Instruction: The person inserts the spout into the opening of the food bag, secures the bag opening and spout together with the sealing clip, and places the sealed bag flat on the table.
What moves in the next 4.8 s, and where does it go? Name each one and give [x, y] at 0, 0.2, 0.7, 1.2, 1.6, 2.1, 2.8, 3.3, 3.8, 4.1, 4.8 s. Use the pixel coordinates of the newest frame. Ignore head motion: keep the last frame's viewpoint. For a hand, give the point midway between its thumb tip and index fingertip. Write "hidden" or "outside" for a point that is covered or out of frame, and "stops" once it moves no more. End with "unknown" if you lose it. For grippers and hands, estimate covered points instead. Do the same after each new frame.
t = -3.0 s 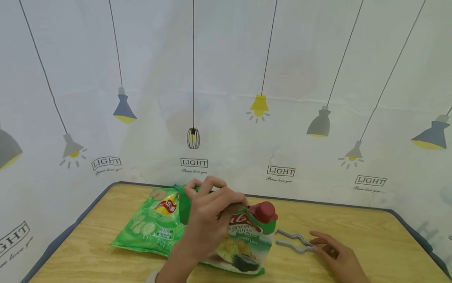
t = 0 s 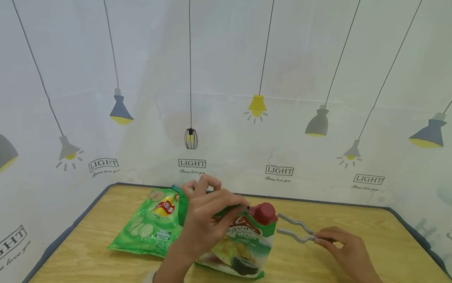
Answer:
gray sealing clip: [303, 232] [305, 223] [321, 225] [307, 221] [288, 224] [272, 224] [264, 229] stops
right hand: [312, 234] [317, 227] [332, 224] [322, 223] [307, 225] [290, 219] [284, 220] stops

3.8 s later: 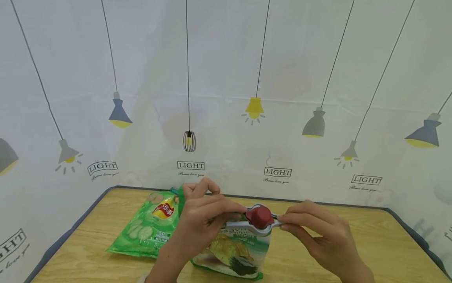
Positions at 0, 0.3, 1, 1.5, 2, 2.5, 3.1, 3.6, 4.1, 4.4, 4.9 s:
left hand: [243, 211] [243, 210] [248, 212] [248, 211] [250, 214] [250, 213] [249, 214] [246, 207] [244, 201] stops
right hand: [280, 221] [280, 221] [278, 218] [278, 218] [278, 218] [277, 219] [275, 224] [274, 226] [271, 227] stops

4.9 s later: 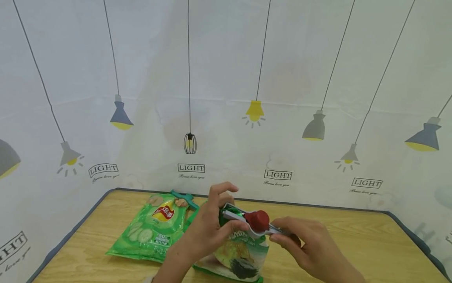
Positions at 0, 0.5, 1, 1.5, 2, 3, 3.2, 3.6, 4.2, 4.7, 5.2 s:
gray sealing clip: [256, 234] [254, 234] [253, 235] [253, 233] [253, 233] [253, 232] [253, 231] [252, 231] [245, 233] [252, 233] [250, 232]
red capped spout: [258, 221] [257, 222] [255, 221] [255, 220] [255, 219] [254, 219] [254, 217] [254, 216] [247, 220] [255, 220] [253, 220]
left hand: [242, 202] [243, 205] [243, 212] [243, 212] [243, 211] [242, 211] [242, 210] [241, 206] [236, 210] [239, 207] [237, 206]
right hand: [269, 229] [269, 232] [268, 231] [267, 228] [267, 225] [268, 228] [267, 227] [266, 227] [259, 231] [266, 228] [265, 229]

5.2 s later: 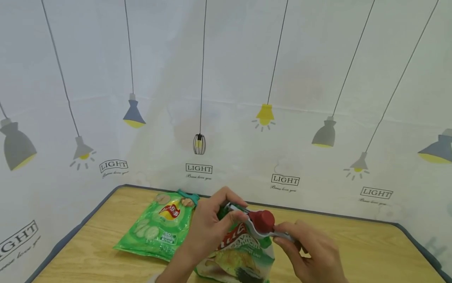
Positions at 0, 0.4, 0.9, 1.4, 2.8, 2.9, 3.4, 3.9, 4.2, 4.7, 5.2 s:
green and white Chuba cassava chips bag: [238, 250] [238, 250] [236, 248] [238, 242] [239, 239] [238, 239] [239, 235] [241, 237] [239, 238] [237, 242] [237, 245]
gray sealing clip: [259, 233] [260, 233] [260, 233] [271, 217] [276, 205] [275, 205] [272, 194] [268, 195] [266, 198] [260, 204] [259, 209]
red capped spout: [263, 221] [263, 218] [263, 218] [276, 208] [279, 197] [279, 196] [274, 188] [270, 190] [268, 193] [263, 200] [261, 207]
left hand: [247, 206] [246, 205] [242, 208] [221, 186] [215, 228] [216, 228] [223, 227] [226, 229] [224, 227] [220, 225] [220, 228]
right hand: [275, 231] [275, 230] [277, 231] [287, 218] [274, 239] [269, 242] [261, 243] stops

